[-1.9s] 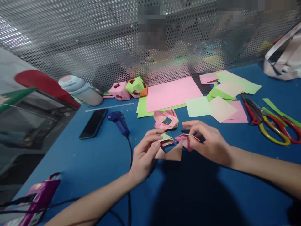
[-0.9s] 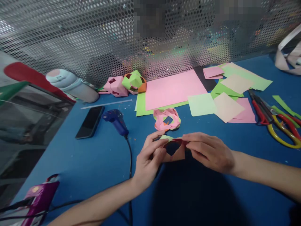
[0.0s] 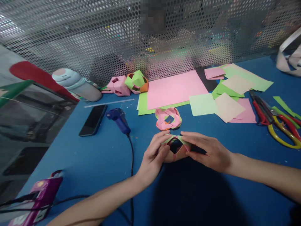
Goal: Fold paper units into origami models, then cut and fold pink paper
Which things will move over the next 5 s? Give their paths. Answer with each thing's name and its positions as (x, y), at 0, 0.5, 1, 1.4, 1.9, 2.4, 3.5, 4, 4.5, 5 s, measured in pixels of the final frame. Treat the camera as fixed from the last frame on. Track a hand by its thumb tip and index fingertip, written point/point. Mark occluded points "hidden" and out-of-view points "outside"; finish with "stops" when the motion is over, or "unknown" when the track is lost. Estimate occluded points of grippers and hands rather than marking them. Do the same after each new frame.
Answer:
peach and green origami model: (176, 148) (175, 149) (176, 150) (176, 145) (178, 145) (176, 145) (171, 146) stops
left hand: (168, 145)/(173, 137) (164, 142)/(170, 136) (168, 144)/(176, 135) (168, 140)/(168, 144) (178, 159)/(179, 142) (176, 151)/(177, 141) (168, 151)/(168, 142) (171, 156)/(170, 145) stops
right hand: (189, 151)/(179, 140) (190, 154)/(180, 141) (189, 152)/(178, 143) (187, 148)/(182, 140) (185, 147)/(180, 138) (184, 151)/(179, 141) (185, 150)/(177, 141) (186, 150)/(180, 146) stops

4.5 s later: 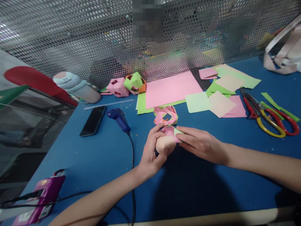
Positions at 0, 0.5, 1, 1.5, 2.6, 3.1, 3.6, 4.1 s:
peach and green origami model: (168, 139) (168, 140) (170, 139) (171, 141) (171, 142) (172, 147) (172, 147) (174, 146)
left hand: (169, 148)/(167, 138) (168, 147)/(167, 138) (169, 149)/(170, 138) (171, 153)/(169, 135) (167, 147)/(162, 129) (160, 137)/(164, 135) (158, 133)/(162, 135) (166, 135)/(168, 134)
right hand: (183, 144)/(176, 140) (183, 143)/(177, 139) (182, 146)/(177, 140) (182, 148)/(176, 135) (183, 156)/(177, 134) (184, 161)/(175, 136) (186, 161)/(175, 136) (187, 160)/(176, 136)

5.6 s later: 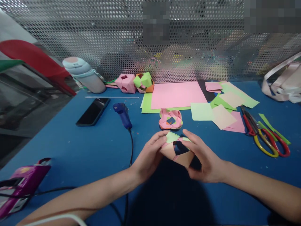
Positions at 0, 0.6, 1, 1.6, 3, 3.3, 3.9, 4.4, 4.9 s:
peach and green origami model: (178, 149) (177, 152) (176, 153) (177, 152) (183, 154) (183, 154) (184, 154) stops
left hand: (168, 136)/(170, 133) (171, 138)/(173, 134) (172, 139)/(176, 136) (174, 138)/(170, 144) (181, 162)/(181, 142) (182, 162)/(179, 139) (179, 155)/(175, 137) (179, 160)/(175, 135) (180, 161)/(176, 136)
right hand: (190, 164)/(181, 142) (182, 172)/(183, 136) (182, 170)/(179, 139) (179, 168)/(174, 140) (185, 151)/(176, 134) (181, 154)/(177, 134) (184, 145)/(180, 132) (185, 143)/(181, 131) (187, 142)/(181, 133)

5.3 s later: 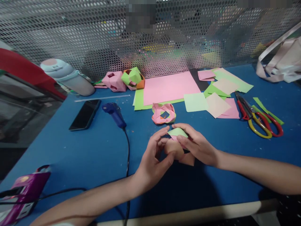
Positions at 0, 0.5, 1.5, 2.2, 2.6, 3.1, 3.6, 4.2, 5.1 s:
left hand: (173, 152)/(167, 130) (173, 153)/(171, 143) (165, 143)/(168, 139) (168, 143)/(168, 131) (169, 143)/(168, 128) (168, 140)/(175, 131) (164, 144)/(172, 133) (165, 143)/(173, 135) unknown
right hand: (178, 137)/(173, 127) (178, 137)/(172, 131) (175, 154)/(168, 122) (177, 173)/(182, 134) (187, 161)/(176, 132) (184, 156)/(182, 132) (180, 169)/(182, 128) unknown

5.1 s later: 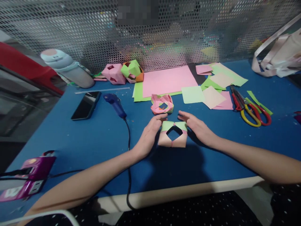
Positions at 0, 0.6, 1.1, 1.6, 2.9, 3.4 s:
right hand: (186, 121)/(178, 112) (204, 97)/(194, 102) (185, 154)/(176, 122) (178, 138)/(174, 117) (180, 143)/(175, 118) (177, 141)/(172, 120)

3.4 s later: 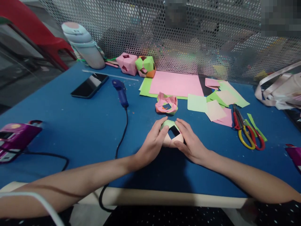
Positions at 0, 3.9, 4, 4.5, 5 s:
peach and green origami model: (172, 134) (172, 140) stops
left hand: (167, 126)/(168, 118) (170, 131)/(173, 123) stops
right hand: (174, 144)/(174, 121) (168, 159)/(169, 127) (169, 159)/(170, 127) (171, 159)/(171, 127) (172, 161)/(170, 126)

